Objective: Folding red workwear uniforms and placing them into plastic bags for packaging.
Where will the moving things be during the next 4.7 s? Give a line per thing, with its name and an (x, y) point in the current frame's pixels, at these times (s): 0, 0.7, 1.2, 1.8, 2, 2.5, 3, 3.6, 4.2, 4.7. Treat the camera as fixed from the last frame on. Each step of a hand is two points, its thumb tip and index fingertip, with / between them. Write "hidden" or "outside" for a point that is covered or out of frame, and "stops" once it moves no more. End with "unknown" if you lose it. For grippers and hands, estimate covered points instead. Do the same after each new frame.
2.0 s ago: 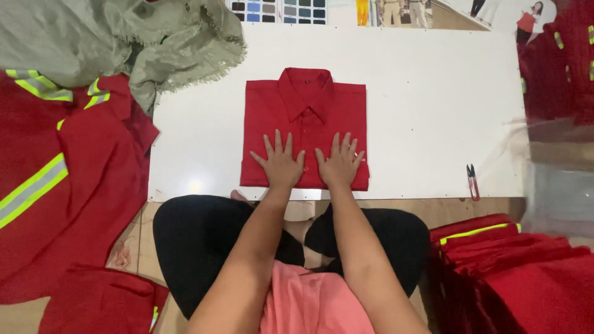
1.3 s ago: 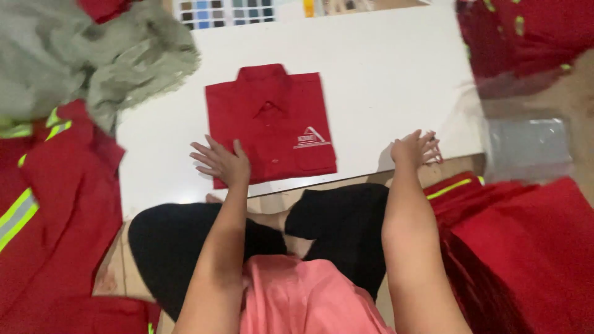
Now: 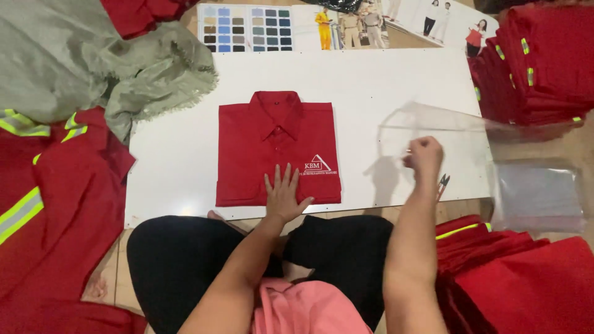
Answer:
folded red shirt with white logo: (278, 151) (278, 151) (278, 151) (278, 151) (278, 151) (278, 151) (278, 151) (278, 151) (278, 151) (262, 147)
clear plastic bag: (445, 125) (230, 149) (259, 148) (252, 153) (252, 152) (247, 147) (245, 147) (238, 152) (344, 154) (344, 154)
left hand: (313, 198)/(298, 170) (197, 151)/(180, 142) (219, 171)/(217, 162) (213, 174)/(210, 166) (212, 173)/(208, 165) (211, 180)/(200, 173) (209, 183)/(205, 179) (205, 190)/(202, 186) (208, 175)/(205, 173) (209, 151)/(211, 155)
right hand: (414, 143)/(414, 143) (273, 192)/(276, 172) (289, 191)/(300, 175) (292, 190)/(302, 172) (293, 189)/(302, 171) (309, 181)/(315, 169) (311, 183)/(313, 170) (308, 184)/(310, 171) (335, 160)/(354, 161) (321, 150)/(329, 151)

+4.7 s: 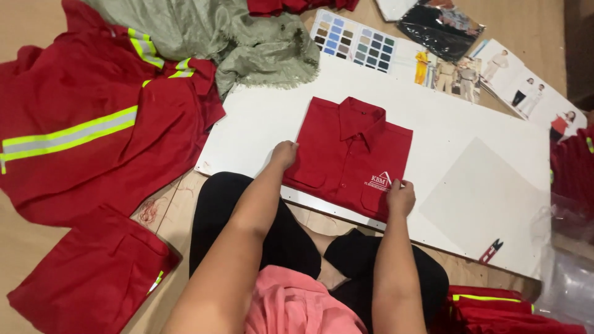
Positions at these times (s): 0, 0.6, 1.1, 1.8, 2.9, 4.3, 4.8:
folded red shirt with white logo: (350, 158) (345, 154) (347, 151) (348, 158) (344, 158) outside outside
left hand: (295, 145)/(292, 149) (294, 147)/(295, 150) (291, 141)/(290, 149) (298, 139)/(293, 145) (298, 135)/(294, 135) outside outside
right hand: (394, 181)/(400, 185) (396, 172)/(397, 178) (389, 175)/(392, 182) (392, 170)/(396, 176) (379, 170)/(387, 174) (58, 281)/(65, 259) (111, 223)/(105, 208)

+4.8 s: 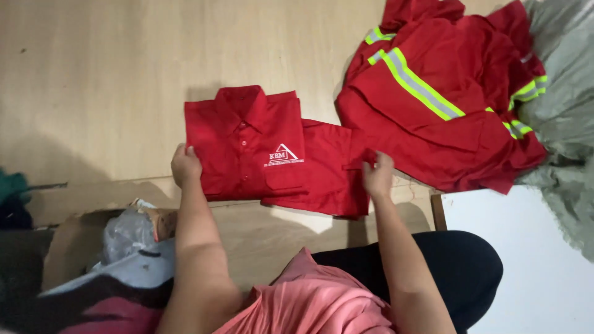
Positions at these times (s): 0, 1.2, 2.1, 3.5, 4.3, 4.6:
folded red shirt with white logo: (246, 147) (243, 165) stops
folded red trousers: (325, 169) (321, 162) (360, 130) stops
bunch of red thread scraps: (399, 192) (399, 192) (399, 192) (413, 211) hidden hidden
left hand: (191, 147)/(186, 145) (329, 189)/(326, 177) (393, 233)/(397, 210) (405, 220)/(422, 197) (415, 233)/(421, 212) (423, 230)/(435, 203)
right hand: (364, 163)/(372, 152) (385, 194)/(406, 180) (441, 187)/(441, 175) (412, 233)/(407, 223) (411, 239)/(407, 240) (413, 238)/(409, 235)

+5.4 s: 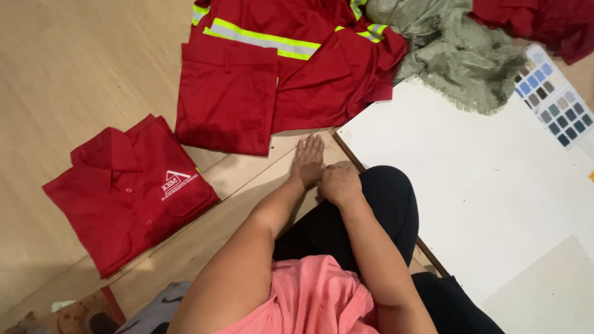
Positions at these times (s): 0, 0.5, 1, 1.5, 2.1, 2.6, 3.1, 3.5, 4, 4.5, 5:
bunch of red thread scraps: hidden hidden (324, 148) (324, 146) (325, 143) (319, 149) (314, 154) (309, 158) (272, 175) hidden hidden
left hand: (330, 169)/(323, 143) (322, 137)/(321, 126) (322, 159)/(322, 148) (327, 137)/(325, 122) (325, 149)/(324, 130) (318, 139)/(315, 139) (327, 130)/(328, 129) (313, 157)/(315, 149) (272, 173)/(273, 172) (228, 154)/(225, 152) (250, 153)/(251, 158)
right hand: (324, 178)/(326, 177) (326, 181)/(323, 178) (330, 176)/(328, 176) (322, 175)/(321, 171) (326, 178)/(323, 178) (323, 180)/(320, 175) (324, 176)/(321, 173) (313, 161)/(312, 152) (278, 181)/(274, 177) (282, 189)/(279, 178) (285, 180)/(281, 167)

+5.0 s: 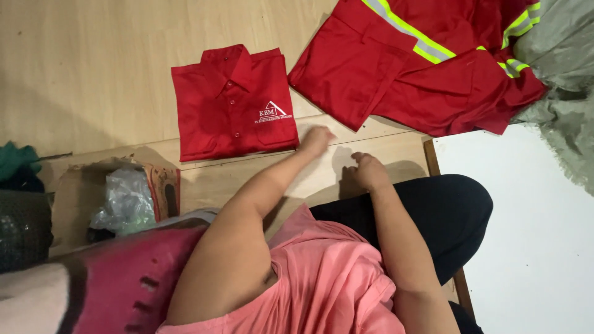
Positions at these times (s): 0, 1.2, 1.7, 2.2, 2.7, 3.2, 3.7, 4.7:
folded red trousers: (345, 71) (345, 71) (345, 71) (345, 71) (345, 71) (345, 71) (345, 71) (341, 89)
left hand: (331, 138)/(329, 142) (360, 159)/(360, 160) (353, 165)/(353, 162) (355, 157)/(358, 153) (351, 178)/(354, 178) (305, 193)/(303, 182) (392, 163)/(397, 150) (313, 91)/(296, 91)
right hand: (352, 170)/(353, 159) (356, 167)/(360, 163) (351, 176)/(358, 169) (361, 168)/(359, 157) (353, 180)/(356, 178) (350, 176)/(357, 173) (447, 183)/(457, 182) (424, 178)/(433, 177)

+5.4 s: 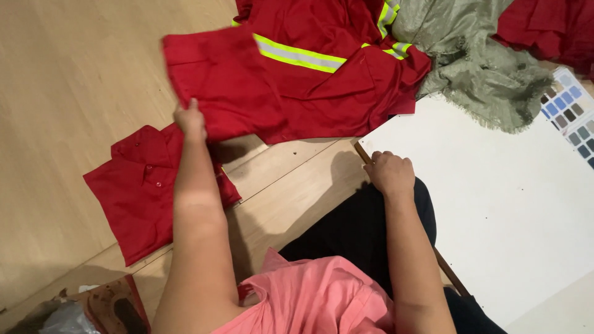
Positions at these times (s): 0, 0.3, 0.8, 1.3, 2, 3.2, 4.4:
folded red trousers: (223, 83) (175, 100) (176, 112) stops
red jacket with reflective stripes: (327, 65) (327, 65) (327, 65) (345, 66) (413, 117) (499, 234) (489, 229)
left hand: (197, 97)/(186, 100) (169, 111)/(170, 125) (282, 91)/(273, 90) (369, 120)/(367, 116) (317, 133)/(307, 137) (414, 230)/(411, 215) (409, 127)/(404, 130)
right hand: (370, 166)/(376, 162) (366, 165)/(373, 162) (367, 169)/(371, 165) (374, 161)/(402, 134) (530, 176)/(531, 174) (543, 291)/(562, 283) (472, 266)/(491, 256)

